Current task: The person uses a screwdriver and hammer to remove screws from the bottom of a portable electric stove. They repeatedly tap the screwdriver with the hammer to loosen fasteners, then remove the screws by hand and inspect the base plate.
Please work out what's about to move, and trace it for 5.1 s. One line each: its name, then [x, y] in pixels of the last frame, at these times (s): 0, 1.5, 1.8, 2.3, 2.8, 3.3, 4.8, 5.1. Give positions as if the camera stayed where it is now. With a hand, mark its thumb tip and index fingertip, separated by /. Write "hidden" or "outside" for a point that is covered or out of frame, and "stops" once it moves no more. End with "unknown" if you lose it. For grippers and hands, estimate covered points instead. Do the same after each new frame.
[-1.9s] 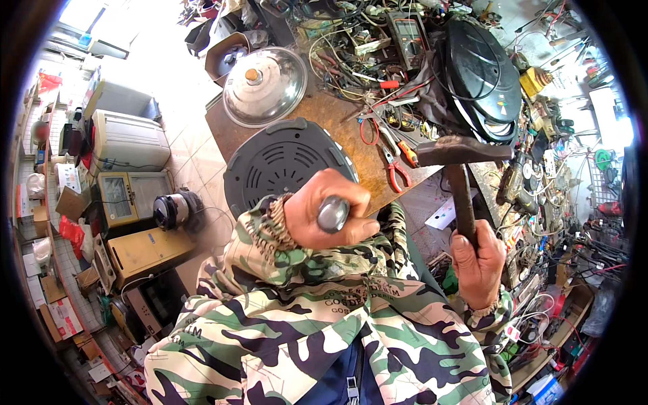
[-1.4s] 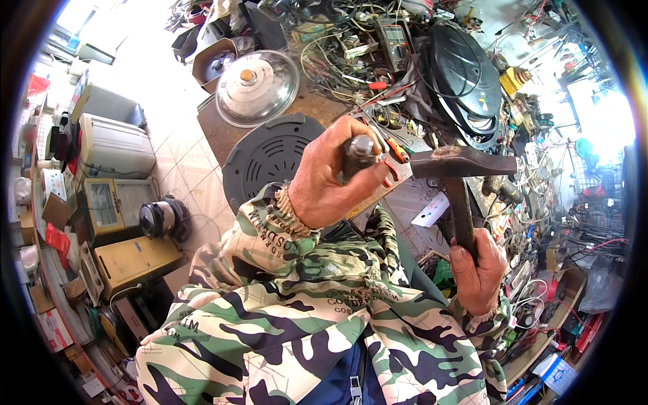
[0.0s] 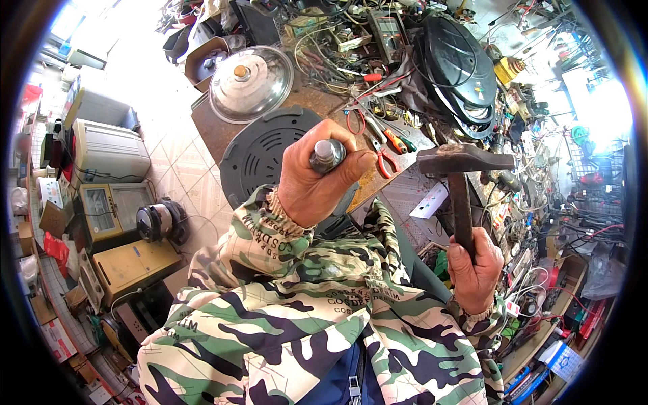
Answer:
hammer with dark handle: [459, 190] [458, 145] [460, 150] [458, 151] [457, 148] [481, 138] [446, 117] [444, 117]
long screwdriver with metal-capped handle: [327, 156] [323, 163] [365, 163] [327, 157] [351, 141] [368, 156] [184, 282] [193, 268]
left hand: [369, 157]/[349, 154] [373, 154]/[342, 150] [399, 165]/[385, 146] [377, 162]/[353, 144] [388, 149]/[365, 141] [393, 157]/[387, 152] [196, 266]/[198, 263] [210, 249]/[209, 250]
right hand: [450, 245]/[454, 242] [466, 199]/[470, 198] [467, 205]/[471, 201] [466, 204]/[469, 203] [467, 204]/[471, 199] [496, 207]/[501, 187] [460, 174]/[454, 178] [457, 175]/[451, 181]

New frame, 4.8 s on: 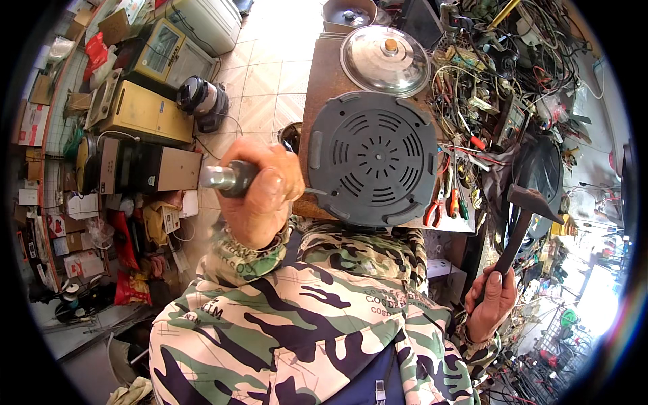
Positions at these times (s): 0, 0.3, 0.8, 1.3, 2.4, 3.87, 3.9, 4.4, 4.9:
hammer with dark handle: [520, 225] [519, 222] [517, 214] [516, 204] [369, 265] [462, 187] [458, 187] [450, 165] [450, 165]
long screwdriver with metal-capped handle: [241, 179] [259, 173] [298, 194] [321, 180] [353, 190] [359, 187] [358, 186] [373, 195] [372, 198]
left hand: [276, 176]/[271, 172] [298, 170]/[289, 170] [340, 197]/[323, 197] [368, 195]/[332, 193] [382, 201]/[357, 200] [388, 203]/[356, 197] [388, 202]/[356, 197] [398, 208]/[362, 202] [368, 209]/[379, 176]
right hand: [498, 271]/[488, 270] [497, 271]/[487, 271] [497, 265]/[488, 265] [493, 262]/[486, 263] [478, 274]/[497, 262] [468, 200]/[465, 213] [461, 200]/[458, 213] [465, 168]/[469, 166] [392, 234]/[394, 184]

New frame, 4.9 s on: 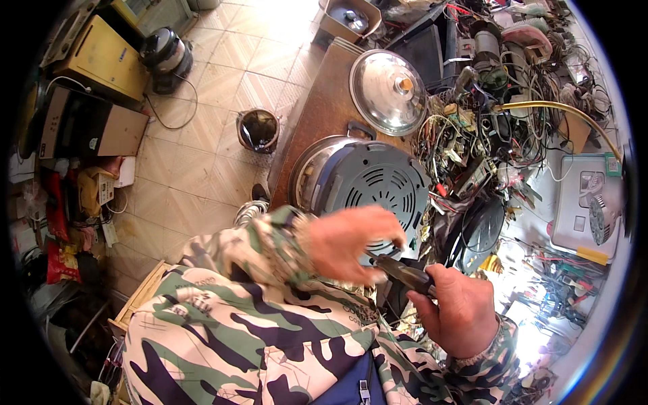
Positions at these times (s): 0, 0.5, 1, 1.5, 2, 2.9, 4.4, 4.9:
long screwdriver with metal-capped handle: [400, 271] [382, 272] [371, 270] [373, 277] [375, 275] [416, 222] [394, 193] [394, 193]
electric cooker with gray vented base: [373, 195] [370, 206] [369, 203] [374, 212] [375, 217] [351, 205] [331, 191] [340, 195]
left hand: [381, 268]/[399, 246] [362, 176]/[363, 144] [355, 176]/[360, 143] [355, 178]/[360, 145] [353, 175]/[359, 145] [285, 155]/[287, 152] [275, 185]/[273, 183] [265, 181]/[266, 179]
right hand: [410, 299]/[426, 270] [411, 309]/[412, 283] [389, 302]/[389, 279] [402, 328]/[386, 290] [391, 316]/[387, 281] [416, 242]/[413, 237] [389, 225]/[393, 207] [399, 226]/[399, 205]

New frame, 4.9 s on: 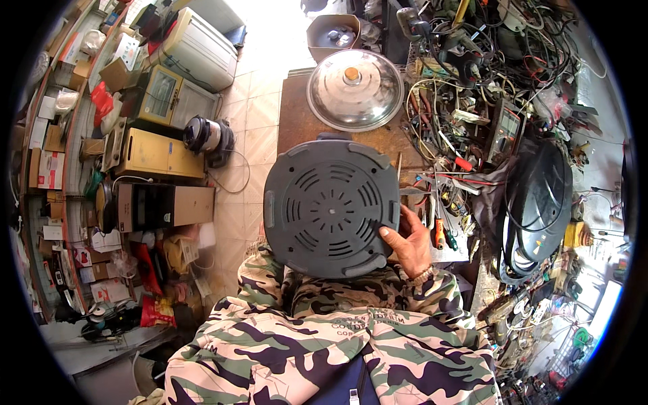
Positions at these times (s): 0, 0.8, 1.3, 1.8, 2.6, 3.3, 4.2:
electric cooker with gray vented base: [331, 211] [328, 211] [328, 215] [319, 215] [303, 208] [304, 208] [320, 211]
left hand: [283, 214]/[288, 212] [221, 197]/[232, 192] [231, 191]/[238, 185] [220, 182]/[232, 179] [220, 180]/[231, 178] [227, 183]/[237, 181] [258, 200]/[265, 199]
right hand: [381, 230]/[394, 204] [374, 242]/[368, 224] [373, 248]/[366, 228] [366, 249]/[360, 229] [355, 245]/[351, 230] [354, 245]/[354, 226] [363, 246]/[371, 228]

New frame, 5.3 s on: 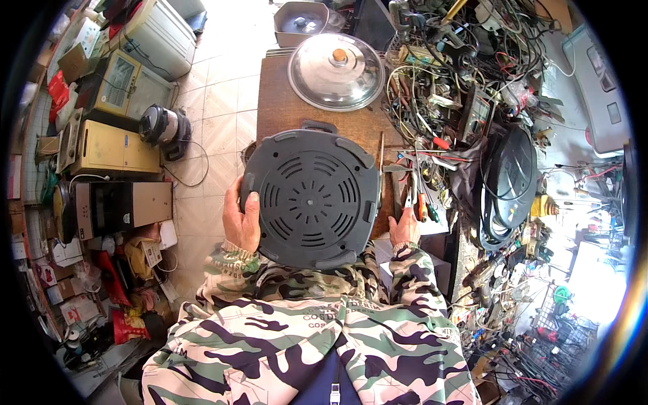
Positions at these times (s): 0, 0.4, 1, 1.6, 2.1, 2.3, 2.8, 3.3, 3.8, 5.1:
hammer with dark handle: [396, 187] [416, 183] [387, 289] [375, 285] [305, 260] [341, 262] [368, 269] [378, 268] [397, 204] [397, 206]
electric cooker with gray vented base: [311, 200] [315, 200] [321, 201] [329, 203] [332, 203] [332, 203] [320, 199] [305, 198] [303, 194] [319, 203]
left hand: [253, 194]/[244, 177] [257, 193]/[248, 175] [260, 194]/[254, 175] [267, 194]/[265, 172] [267, 197]/[267, 173] [266, 196]/[265, 175] [255, 194]/[255, 174] [246, 192]/[247, 173] [246, 186]/[247, 167] [263, 178]/[261, 153]
right hand: [390, 218]/[405, 209] [405, 208]/[412, 210] [375, 299]/[384, 291] [368, 299]/[376, 291] [324, 284]/[336, 277] [344, 286]/[357, 276] [367, 293]/[380, 288] [368, 288]/[379, 282] [392, 218]/[393, 223] [375, 261]/[378, 251]

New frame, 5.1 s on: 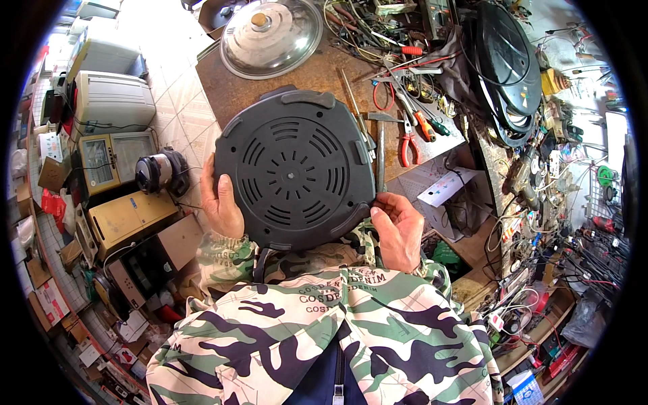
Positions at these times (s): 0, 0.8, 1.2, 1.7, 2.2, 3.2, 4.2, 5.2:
right hand: [375, 209]/[377, 196] [372, 187]/[379, 180] [375, 183]/[380, 175] [374, 180]/[382, 175] [367, 178]/[383, 186] [374, 175]/[376, 176] [371, 174]/[373, 180] [377, 160]/[378, 152]

